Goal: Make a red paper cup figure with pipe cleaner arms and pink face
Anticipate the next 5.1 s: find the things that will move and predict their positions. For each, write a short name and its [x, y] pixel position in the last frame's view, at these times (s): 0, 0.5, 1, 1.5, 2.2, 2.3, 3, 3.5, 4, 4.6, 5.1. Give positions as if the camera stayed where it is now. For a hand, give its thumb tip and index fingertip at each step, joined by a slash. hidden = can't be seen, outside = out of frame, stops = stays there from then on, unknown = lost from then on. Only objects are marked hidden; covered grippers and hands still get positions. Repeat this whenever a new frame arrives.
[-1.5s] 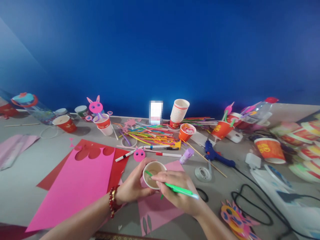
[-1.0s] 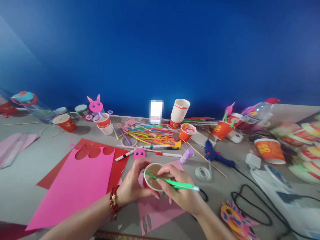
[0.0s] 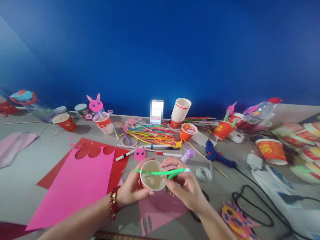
red paper cup: [152, 177] [150, 179] [151, 180] [152, 181] [153, 183] [153, 183] [151, 182] [153, 188] [153, 187] [151, 187] [156, 188]
green bendy straw arms on a stick: [167, 173] [163, 170] [162, 159] [161, 162] [164, 172] [162, 169] [165, 185] [163, 188] [167, 197] [163, 188] [162, 191]
left hand: [153, 195]/[153, 159] [136, 178]/[148, 159] [141, 169]/[152, 160] [144, 171]/[154, 160] [144, 170]/[155, 162] [143, 170]/[154, 163] [142, 171]/[154, 163] [141, 178]/[155, 171] [144, 178]/[157, 170] [139, 174]/[151, 166] [146, 181]/[159, 169]
right hand: [163, 179]/[162, 168] [164, 174]/[162, 181] [170, 171]/[169, 170] [164, 178]/[162, 175] [160, 182]/[156, 182] [160, 183]/[159, 184] [158, 190]/[157, 174] [158, 189]/[155, 189] [153, 192]/[153, 184] [152, 187]/[154, 193] [153, 190]/[158, 196]

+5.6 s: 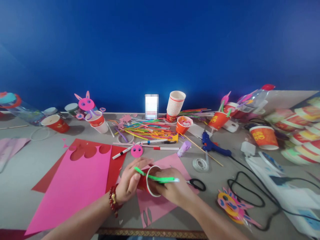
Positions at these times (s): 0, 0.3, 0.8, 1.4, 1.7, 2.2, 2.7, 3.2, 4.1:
red paper cup: [150, 181] [150, 177] [143, 172] [143, 174] stops
green bendy straw arms on a stick: [159, 179] [158, 170] [143, 152] [138, 154] [139, 154] [141, 154] [141, 159] [141, 157] [141, 160]
left hand: [140, 176]/[152, 160] [151, 188]/[155, 158] [135, 162]/[140, 152] [147, 184]/[147, 158] [145, 176]/[148, 158] [145, 174]/[150, 156] [147, 194]/[147, 155] [149, 178]/[150, 162] [148, 193]/[145, 155]
right hand: [148, 182]/[152, 186] [149, 182]/[152, 182] [156, 173]/[157, 170] [160, 173]/[154, 167] [161, 173]/[155, 168] [160, 172]/[155, 168] [157, 175]/[153, 170] [158, 172]/[157, 169] [159, 172]/[156, 170]

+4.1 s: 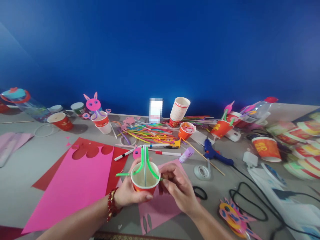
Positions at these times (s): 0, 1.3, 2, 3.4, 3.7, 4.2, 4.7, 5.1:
red paper cup: [146, 180] [147, 179] [156, 174] [156, 178] [150, 182] [151, 181] [153, 175] [152, 175]
green bendy straw arms on a stick: [145, 163] [147, 170] [159, 165] [157, 173] [160, 155] [160, 155] [158, 160] [157, 157]
left hand: [151, 198]/[149, 159] [151, 204]/[149, 157] [143, 177]/[145, 161] [139, 173]/[144, 170] [144, 162]/[145, 165] [143, 163]/[145, 164] [152, 186]/[152, 158] [151, 182]/[152, 156]
right hand: [163, 177]/[160, 175] [163, 181]/[158, 167] [161, 183]/[162, 159] [158, 190]/[160, 163] [159, 171]/[158, 173] [159, 170]/[159, 174] [156, 184]/[156, 167] [158, 179]/[158, 169]

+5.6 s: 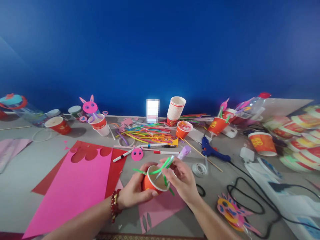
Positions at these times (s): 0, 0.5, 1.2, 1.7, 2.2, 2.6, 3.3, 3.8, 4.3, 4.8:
red paper cup: [155, 181] [155, 189] [154, 192] [154, 186] [155, 184] [155, 186] [154, 185] [152, 181] [145, 171] [140, 162]
green bendy straw arms on a stick: [164, 167] [162, 177] [158, 182] [161, 176] [161, 172] [162, 174] [159, 172] [156, 169] [143, 154] [133, 143]
left hand: [156, 195]/[158, 166] [153, 210]/[154, 170] [154, 216]/[153, 171] [154, 209]/[155, 169] [153, 206]/[155, 169] [153, 209]/[154, 169] [152, 207]/[154, 167] [151, 201]/[153, 164] unknown
right hand: [163, 168]/[163, 168] [162, 176]/[163, 180] [159, 184]/[159, 183] [159, 177]/[160, 178] [159, 175]/[161, 178] [159, 178]/[160, 179] [160, 178]/[161, 176] [159, 181]/[158, 172] [157, 174]/[153, 172] [145, 179]/[143, 182]

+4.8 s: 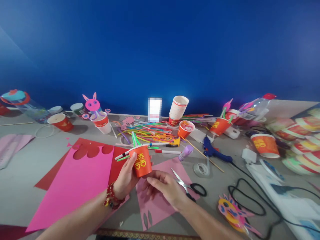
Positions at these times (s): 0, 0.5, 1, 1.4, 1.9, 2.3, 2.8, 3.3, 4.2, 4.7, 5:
red paper cup: [142, 161] [143, 167] [141, 170] [144, 172] [145, 176] [143, 175] [144, 176] [144, 177] [154, 186] [156, 183] [156, 185]
green bendy straw arms on a stick: [135, 141] [136, 148] [140, 152] [144, 156] [145, 167] [143, 164] [143, 162] [143, 164] [160, 170] [162, 170] [164, 172]
left hand: [137, 152]/[145, 155] [141, 169]/[139, 152] [138, 176]/[136, 151] [143, 181]/[141, 151] [144, 186]/[143, 168] [142, 182]/[142, 165] [143, 184]/[144, 164] [143, 183]/[142, 169] [158, 195]/[160, 176] [157, 196]/[159, 161] [156, 200]/[157, 158]
right hand: [147, 178]/[144, 181] [149, 178]/[144, 185] [143, 186]/[140, 193] [140, 187]/[142, 196] [140, 190]/[143, 197] [140, 189]/[143, 197] [140, 191]/[141, 195] [141, 190]/[142, 192] [160, 176]/[161, 175] [161, 176]/[160, 173] [164, 178]/[158, 173]

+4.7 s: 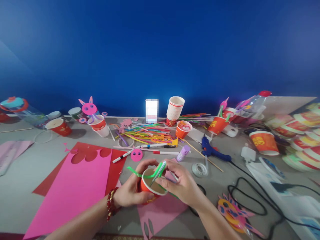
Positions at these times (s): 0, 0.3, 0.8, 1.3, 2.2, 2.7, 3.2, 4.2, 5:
red paper cup: [152, 185] [152, 186] [146, 188] [142, 186] [143, 189] [144, 189] [148, 168] stops
green bendy straw arms on a stick: [158, 171] [160, 173] [153, 171] [149, 168] [151, 172] [155, 173] [163, 162] [147, 158] [148, 160]
blue hot glue gun: [210, 150] [210, 150] [210, 150] [210, 150] [210, 150] [210, 150] [210, 150] [210, 150] [224, 140]
left hand: [153, 198]/[155, 162] [153, 202]/[153, 159] [143, 199]/[148, 154] [138, 195]/[144, 152] [140, 201]/[149, 155] [140, 200]/[148, 154] unknown
right hand: [157, 177]/[157, 175] [160, 180]/[154, 174] [166, 183]/[157, 176] [157, 204]/[154, 196] [158, 209]/[152, 180] [157, 209]/[162, 194] [155, 189]/[160, 178] [221, 152]/[215, 143] [225, 144]/[220, 140]

